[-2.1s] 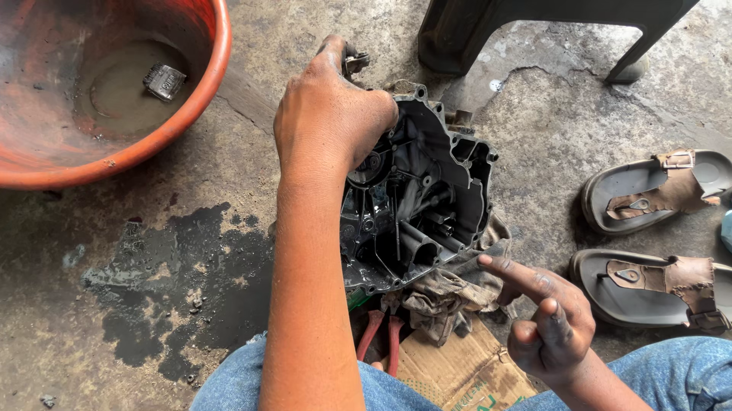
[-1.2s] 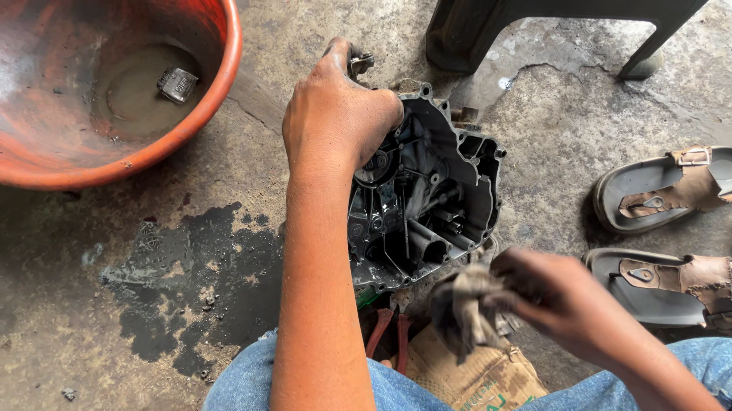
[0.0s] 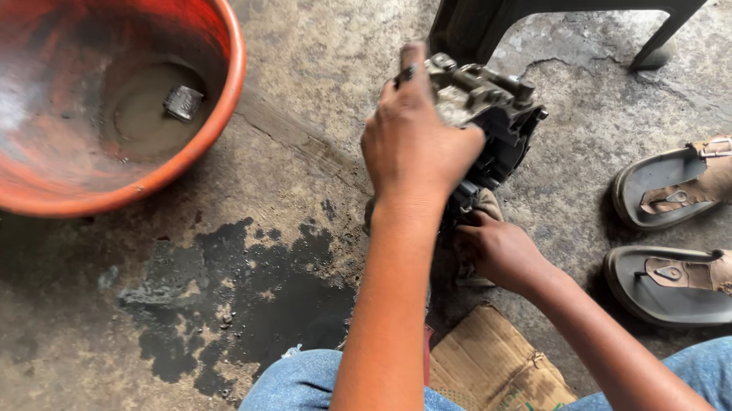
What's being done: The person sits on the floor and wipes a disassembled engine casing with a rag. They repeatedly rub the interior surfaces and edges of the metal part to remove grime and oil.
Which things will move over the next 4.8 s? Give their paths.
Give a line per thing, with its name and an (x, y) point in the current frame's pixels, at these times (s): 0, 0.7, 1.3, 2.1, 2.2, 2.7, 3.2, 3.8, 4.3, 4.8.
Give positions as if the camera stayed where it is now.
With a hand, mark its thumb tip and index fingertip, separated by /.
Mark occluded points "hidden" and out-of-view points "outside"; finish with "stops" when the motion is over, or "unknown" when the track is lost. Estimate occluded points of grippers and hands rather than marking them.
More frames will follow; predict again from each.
black metal engine casing: (467, 148) (479, 192) (480, 216) (467, 230) (467, 230) (455, 223) (459, 211) (444, 209) (449, 212) (448, 220)
dirty grey-beige rag: (480, 223) (500, 255) (495, 270) (496, 269) (502, 264) (528, 265) (501, 257) (552, 313) (504, 280) (481, 270)
left hand: (448, 135)/(417, 52) (454, 170)/(448, 89) (440, 178)/(434, 87) (430, 185)/(429, 111) (425, 199)/(418, 117) (402, 175)/(391, 107) (410, 177)/(394, 104) (388, 165)/(367, 90) (395, 170)/(376, 97) (407, 172)/(366, 89)
right hand: (468, 252)/(457, 238) (475, 282)/(474, 267) (483, 305)/(478, 298) (463, 280)/(457, 273) (475, 274)/(461, 270) (510, 297)/(500, 276) (477, 248)/(495, 250) (538, 308)/(564, 294) (490, 290)/(502, 249) (469, 285)/(459, 267)

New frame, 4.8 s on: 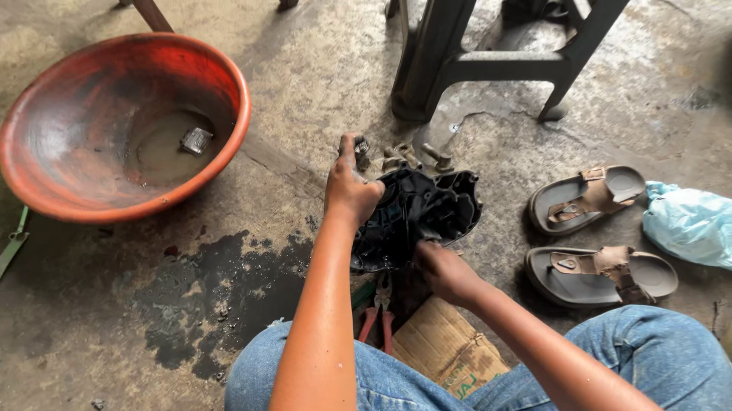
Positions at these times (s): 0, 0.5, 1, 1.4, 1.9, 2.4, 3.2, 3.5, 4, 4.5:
black metal engine casing: (404, 212) (393, 207) (401, 202) (409, 202) (427, 209) (421, 210) (418, 214) (422, 206) stops
dirty grey-beige rag: (429, 249) (493, 289) (515, 267) (518, 256) (466, 239) (433, 241) (410, 259) (427, 249) stops
left hand: (375, 181)/(347, 130) (352, 175)/(343, 140) (356, 166)/(344, 126) (389, 166)/(349, 125) (430, 184)/(377, 132) (417, 190)/(370, 133) (417, 186)/(366, 130) (401, 175)/(338, 148) (407, 182)/(348, 157) (408, 177)/(349, 154)
right hand: (425, 271)/(417, 258) (506, 306)/(508, 306) (531, 264)/(525, 257) (531, 258)/(536, 242) (442, 248)/(446, 222) (427, 269)/(414, 247) (403, 284)/(406, 262) (427, 279)/(425, 264) (434, 295)/(429, 270) (436, 291)/(422, 270)

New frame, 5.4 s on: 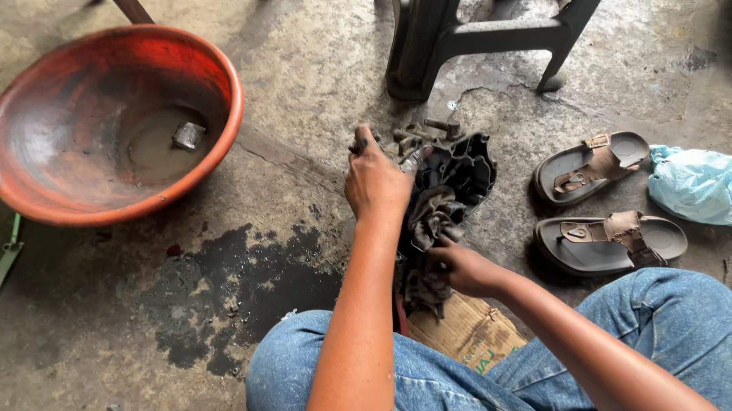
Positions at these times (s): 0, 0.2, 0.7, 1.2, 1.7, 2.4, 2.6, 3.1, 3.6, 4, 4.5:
dirty grey-beige rag: (432, 234) (433, 233) (434, 236) (643, 239) (451, 207) (447, 231) (465, 247) (435, 214) (429, 207) (449, 250) (453, 256)
left hand: (430, 154)/(359, 129) (421, 156)/(357, 125) (416, 162)/(359, 124) (427, 159)/(364, 125) (421, 155)/(357, 123) (428, 151)/(359, 120) (413, 151)/(358, 118) (411, 152)/(357, 113) (424, 150)/(355, 116) (413, 154)/(357, 118) (420, 149)/(357, 112)
right hand: (449, 277)/(427, 262) (450, 271)/(432, 252) (457, 273)/(448, 245) (671, 221)/(650, 220) (462, 243)/(456, 229) (463, 243)/(459, 205) (479, 248)/(479, 220) (453, 219)/(439, 198) (449, 217)/(441, 190) (467, 239)/(462, 210) (477, 280)/(463, 251)

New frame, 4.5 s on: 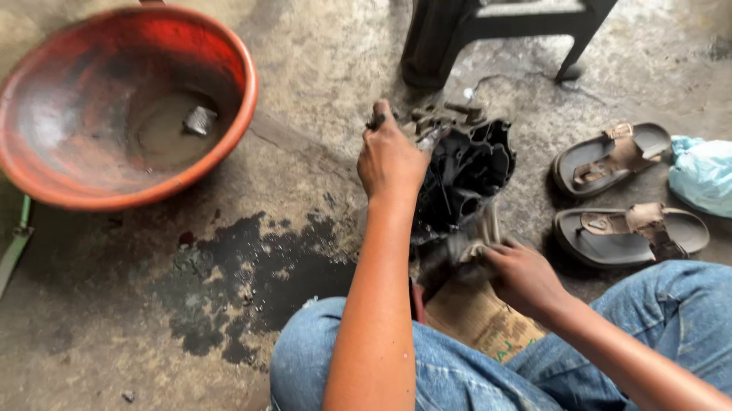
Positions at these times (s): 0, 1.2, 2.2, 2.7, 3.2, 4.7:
dirty grey-beige rag: (469, 249) (463, 218) (450, 234) (454, 237) (486, 273) (447, 221)
left hand: (441, 140)/(377, 102) (432, 147)/(370, 109) (440, 142)/(381, 104) (446, 143)/(385, 109) (449, 152)/(394, 104) (444, 142)/(388, 99)
right hand: (494, 274)/(480, 244) (447, 229)/(443, 210) (444, 230)/(448, 218) (451, 242)/(448, 228) (519, 266)/(510, 254) (448, 232)/(450, 212)

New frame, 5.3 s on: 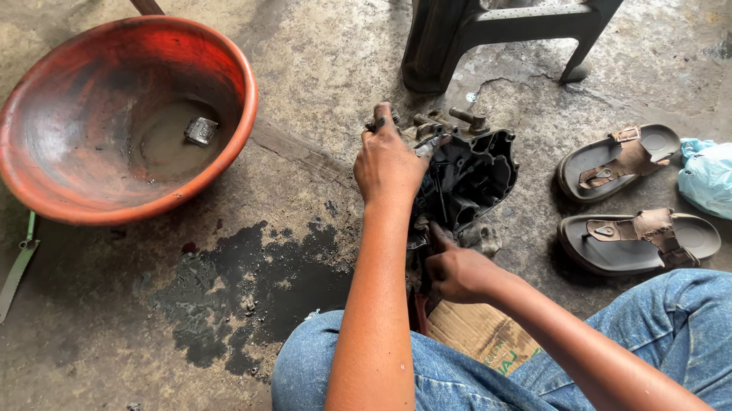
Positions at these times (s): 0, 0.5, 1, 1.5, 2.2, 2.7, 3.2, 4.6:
dirty grey-beige rag: (452, 242) (455, 246) (452, 245) (444, 251) (455, 241) (455, 240) (449, 246) (451, 278)
left hand: (431, 152)/(376, 105) (439, 149)/(375, 108) (434, 161)/(387, 108) (429, 157)/(380, 104) (426, 148)/(373, 102) (421, 157)/(377, 111) (427, 160)/(382, 107) (416, 143)/(365, 106)
right hand: (440, 279)/(440, 276) (430, 267)/(428, 264) (432, 277)/(426, 274) (444, 275)/(439, 271) (440, 268)/(445, 264) (439, 260)/(442, 258) (451, 280)/(452, 283) (511, 282)/(502, 286)

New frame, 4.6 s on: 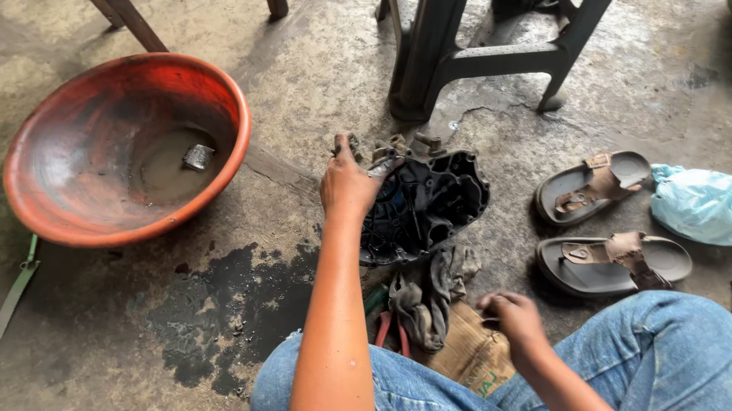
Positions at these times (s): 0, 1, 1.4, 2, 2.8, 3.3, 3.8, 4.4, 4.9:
dirty grey-beige rag: (432, 297) (496, 271) (464, 276) (437, 259) (430, 269) (420, 268) (436, 288) (455, 280) (429, 268)
left hand: (389, 170)/(342, 136) (400, 164)/(341, 133) (406, 166)/(350, 138) (403, 170)/(333, 135) (401, 170)/(339, 133) (389, 176)/(339, 137) (389, 173)/(336, 136) (396, 170)/(336, 135) (394, 169)/(339, 135)
right hand: (489, 300)/(481, 304) (552, 244)/(534, 246) (484, 289)/(479, 282) (413, 258)/(417, 249) (389, 269)/(376, 253) (400, 265)/(388, 251) (433, 291)/(424, 281) (449, 321)/(450, 294) (391, 271)/(387, 242)

